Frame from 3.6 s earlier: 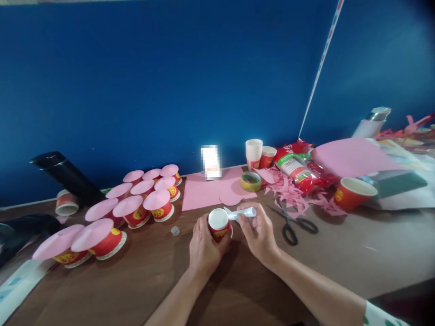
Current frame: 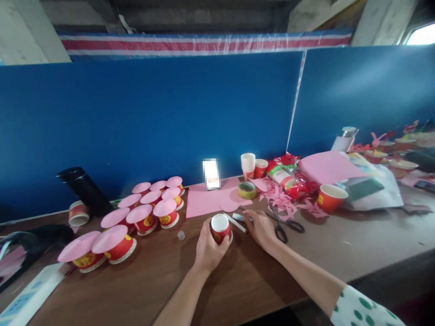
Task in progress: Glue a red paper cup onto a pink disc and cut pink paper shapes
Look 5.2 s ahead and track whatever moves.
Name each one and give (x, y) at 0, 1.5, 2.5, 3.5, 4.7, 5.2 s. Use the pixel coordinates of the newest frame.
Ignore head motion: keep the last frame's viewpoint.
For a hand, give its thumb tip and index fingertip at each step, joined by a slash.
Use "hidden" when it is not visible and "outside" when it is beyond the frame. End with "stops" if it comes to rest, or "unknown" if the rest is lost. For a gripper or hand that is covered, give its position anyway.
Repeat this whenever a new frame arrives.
slim white pen-like tool: (236, 224) (225, 223) stops
right hand: (246, 217)/(243, 214) (223, 219)/(220, 216) (222, 217)/(221, 216) (223, 218)/(222, 217) stops

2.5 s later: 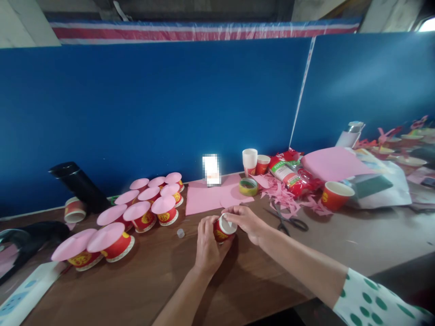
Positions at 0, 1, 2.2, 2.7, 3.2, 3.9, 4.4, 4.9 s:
red paper cup with gold print: (224, 228) (225, 229) (226, 231) (226, 229) (225, 229) (225, 228) (219, 225) (194, 216)
slim white pen-like tool: (229, 222) (229, 221) (229, 221) (230, 220) (229, 220) (231, 217) (238, 222) (236, 220)
left hand: (227, 234)/(221, 220) (228, 234)/(219, 213) (228, 236)/(223, 214) (228, 236)/(222, 213) (228, 236)/(222, 213) (228, 235)/(220, 213) (225, 230)/(212, 214) (206, 218)/(185, 207)
right hand: (223, 216)/(222, 214) (225, 217)/(223, 215) (225, 216)/(224, 214) (228, 216)/(225, 213) (228, 215)/(224, 214) (231, 215)/(224, 215) (234, 209)/(232, 208) (214, 241)/(207, 239)

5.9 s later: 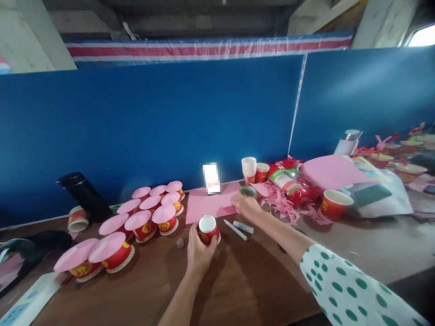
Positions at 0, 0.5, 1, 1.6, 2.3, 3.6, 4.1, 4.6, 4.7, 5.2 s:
white and blue glue stick: (243, 227) (243, 227) (243, 227) (244, 227) (248, 223) (245, 273) (240, 271) (238, 270) (238, 269) (242, 263)
pink paper disc with a slit: (230, 204) (242, 251) (239, 259) (236, 267) stops
left hand: (212, 235)/(201, 221) (220, 242)/(199, 220) (216, 267)/(210, 246) (247, 313)/(246, 287) (246, 319)/(243, 286) (247, 317)/(240, 286) stops
right hand: (237, 206)/(236, 207) (253, 242)/(250, 246) unknown

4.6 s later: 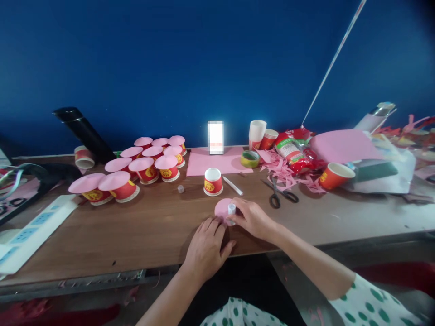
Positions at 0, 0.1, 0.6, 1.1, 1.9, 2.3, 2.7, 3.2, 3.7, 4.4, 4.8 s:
white and blue glue stick: (231, 214) (230, 213) (235, 209) (241, 215) (246, 210) (234, 213) (239, 215) (236, 215) (237, 212) (238, 214) (236, 215)
right hand: (230, 216)/(233, 212) (229, 215)/(232, 211) (234, 209)/(236, 209) (239, 214)/(241, 213) (243, 206)/(244, 209) (231, 214)/(234, 212) (237, 217)/(240, 216) (232, 217)/(236, 215) stops

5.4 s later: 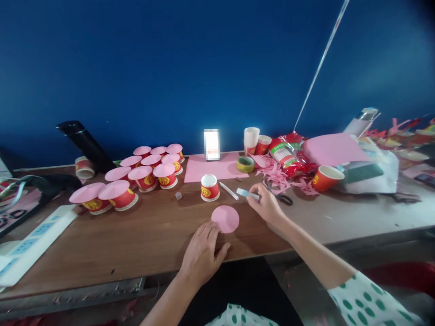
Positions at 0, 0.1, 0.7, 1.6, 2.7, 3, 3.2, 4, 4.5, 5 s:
pink paper disc with a slit: (225, 219) (225, 223) (225, 228) (225, 224) (224, 216) (224, 215) (224, 215) (224, 215) (226, 217) (226, 223)
left hand: (225, 244)/(224, 229) (224, 242)/(223, 231) (214, 229)/(214, 217) (215, 222)/(213, 215) (220, 223)/(220, 226) (220, 223)/(220, 224) (221, 222)/(220, 224) (228, 225)/(223, 217) (231, 228)/(225, 215) (226, 222)/(223, 212)
right hand: (250, 196)/(251, 195) (251, 191)/(251, 186) (249, 189)/(246, 184) (235, 223)/(234, 217) (235, 221)/(234, 222) (234, 221)/(235, 222) (234, 221)/(236, 222) (231, 220)/(236, 221) (232, 222)/(233, 214) (230, 228)/(231, 216)

